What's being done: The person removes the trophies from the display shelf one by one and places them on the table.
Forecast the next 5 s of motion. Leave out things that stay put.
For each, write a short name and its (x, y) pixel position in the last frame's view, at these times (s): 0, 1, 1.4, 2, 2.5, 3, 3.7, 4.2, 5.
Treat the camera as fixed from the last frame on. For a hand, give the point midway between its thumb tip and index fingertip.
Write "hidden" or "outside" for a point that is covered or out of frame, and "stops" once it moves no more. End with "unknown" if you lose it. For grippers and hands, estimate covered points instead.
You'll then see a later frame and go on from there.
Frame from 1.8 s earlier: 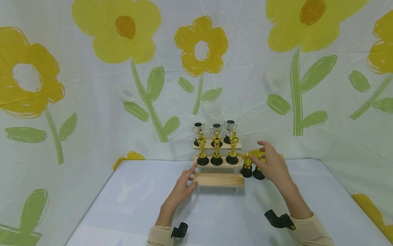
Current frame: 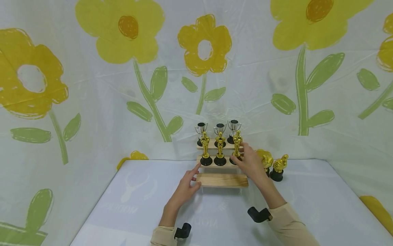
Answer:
gold statuette trophy: (237, 148) (237, 148) (236, 148) (237, 148) (239, 150) (243, 155) (252, 159) (258, 162) (258, 166)
right hand: (235, 151) (234, 153) (234, 153) (235, 154) (236, 157) (241, 161) (250, 165) (254, 166) (255, 173)

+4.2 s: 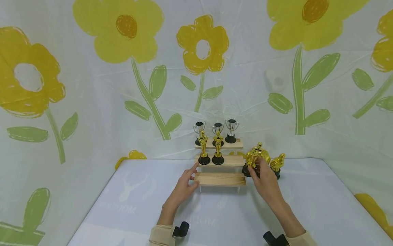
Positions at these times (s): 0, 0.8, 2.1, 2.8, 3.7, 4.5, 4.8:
gold statuette trophy: (255, 161) (255, 165) (252, 170) stops
right hand: (251, 165) (253, 172) (250, 175) stops

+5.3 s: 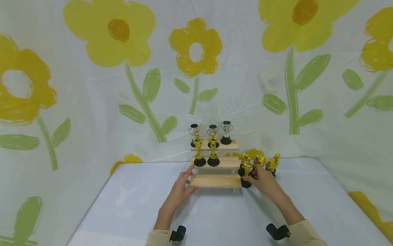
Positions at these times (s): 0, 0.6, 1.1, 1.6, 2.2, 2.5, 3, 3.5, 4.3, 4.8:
right hand: (249, 172) (248, 160) (241, 150) (222, 149) (212, 153) (211, 155) (211, 155) (210, 159) (210, 159) (213, 164)

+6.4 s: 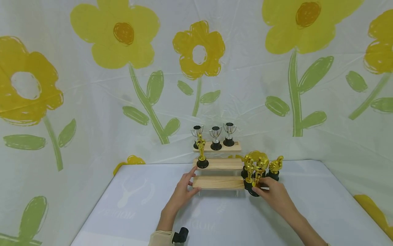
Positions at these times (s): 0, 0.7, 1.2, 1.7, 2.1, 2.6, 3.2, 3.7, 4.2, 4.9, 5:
right hand: (254, 187) (261, 185) (260, 185) (260, 186) (260, 186) (260, 186) (262, 185) (263, 188) (248, 184) (225, 176) (224, 175)

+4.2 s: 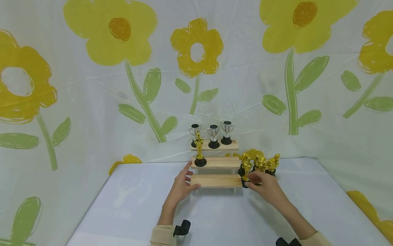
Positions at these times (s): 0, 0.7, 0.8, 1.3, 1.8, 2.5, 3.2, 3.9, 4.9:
gold statuette trophy: (200, 150) (200, 150) (200, 150) (200, 150) (200, 150) (200, 150) (199, 150) (199, 150) (207, 157)
right hand: (245, 181) (223, 174) (222, 174) (212, 166) (203, 158) (196, 159) (196, 158) (197, 158) (203, 165)

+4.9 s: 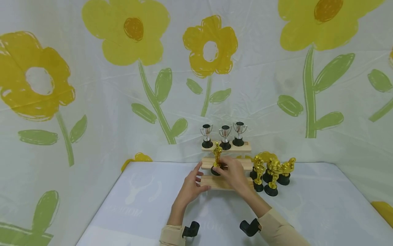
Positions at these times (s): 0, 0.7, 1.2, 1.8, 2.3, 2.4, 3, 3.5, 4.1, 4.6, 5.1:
gold statuette trophy: (217, 159) (230, 167) (244, 174) (266, 182) (285, 184) (288, 183) stops
right hand: (213, 166) (226, 175) (239, 184) (261, 192) (279, 193) (281, 191) (285, 188) stops

